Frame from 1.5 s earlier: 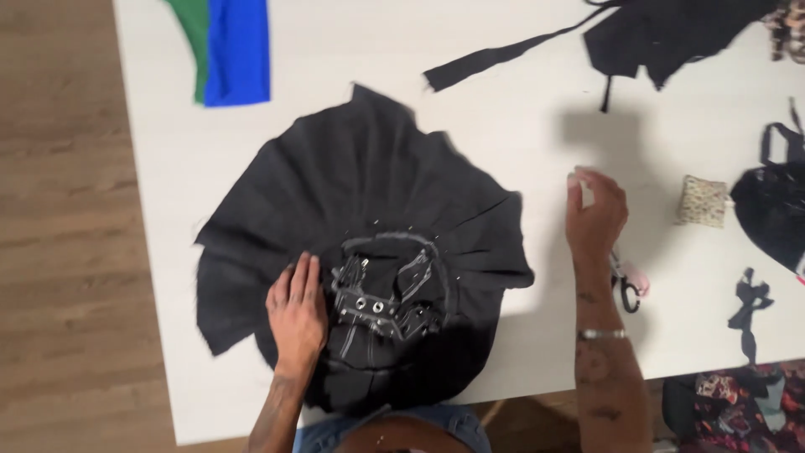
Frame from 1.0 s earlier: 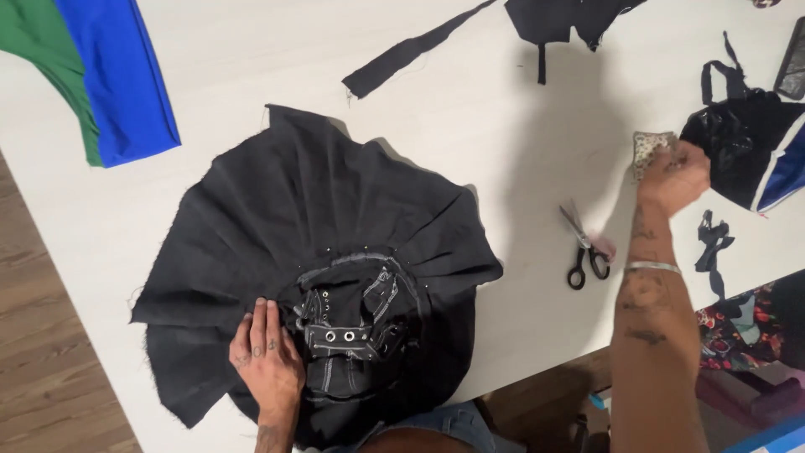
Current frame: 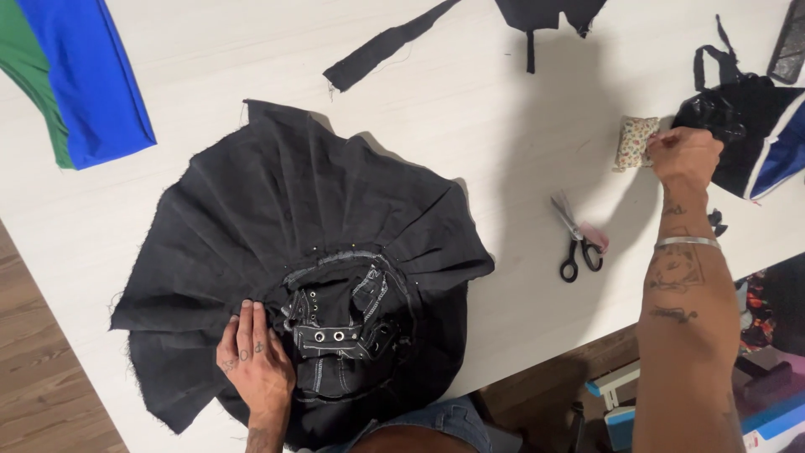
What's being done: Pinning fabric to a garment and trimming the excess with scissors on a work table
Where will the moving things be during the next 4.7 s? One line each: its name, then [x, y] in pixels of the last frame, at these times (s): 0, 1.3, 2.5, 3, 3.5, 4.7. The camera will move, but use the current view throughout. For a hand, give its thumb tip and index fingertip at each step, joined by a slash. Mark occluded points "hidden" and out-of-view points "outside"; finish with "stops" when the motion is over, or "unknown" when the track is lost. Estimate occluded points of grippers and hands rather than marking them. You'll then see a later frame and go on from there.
floral pincushion: [638, 142] hidden [492, 103] stops
sewing pin: hidden hidden [242, 279] [233, 289] [239, 300] hidden
left hand: [264, 326]/[256, 304] [267, 322]/[252, 298] [250, 330]/[231, 305] [252, 330]/[233, 306] [257, 328]/[237, 304] [172, 350]/[169, 343]

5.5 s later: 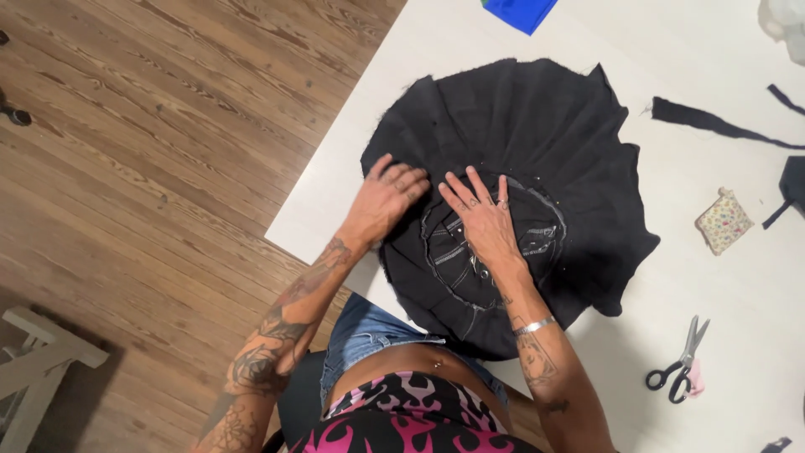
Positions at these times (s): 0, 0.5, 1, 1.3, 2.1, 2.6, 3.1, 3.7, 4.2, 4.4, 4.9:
floral pincushion: [723, 221] [723, 221] [723, 221] [723, 221] [721, 228] [716, 224] [722, 230] [718, 238] [710, 241] stops
left hand: [421, 191]/[427, 182] [423, 179]/[419, 179] [423, 196]/[425, 192] [418, 215]/[430, 198] [416, 228]/[432, 205] stops
right hand: [467, 209]/[440, 182] [461, 210]/[437, 187] [454, 213]/[430, 187] [454, 213]/[431, 188] [743, 244]/[750, 235] [732, 234]/[738, 231] [767, 231]/[762, 232] [732, 238]/[734, 236] [738, 248]/[735, 248] [750, 246]/[745, 251] [596, 183]/[599, 183]

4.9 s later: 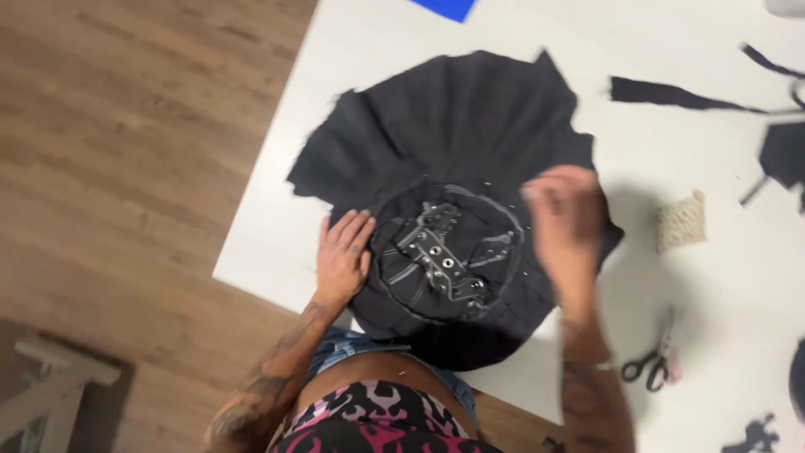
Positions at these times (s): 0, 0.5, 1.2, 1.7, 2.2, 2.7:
left hand: [367, 246]/[376, 219] [364, 244]/[369, 218] [366, 243]/[370, 217] [366, 246]/[371, 220] [361, 241]/[370, 225] [426, 117]/[424, 53]
right hand: [538, 189]/[540, 190] [370, 195]/[376, 196] [365, 206]/[369, 202] [373, 215]/[369, 207] [387, 217]/[381, 206] [580, 242]/[632, 236]

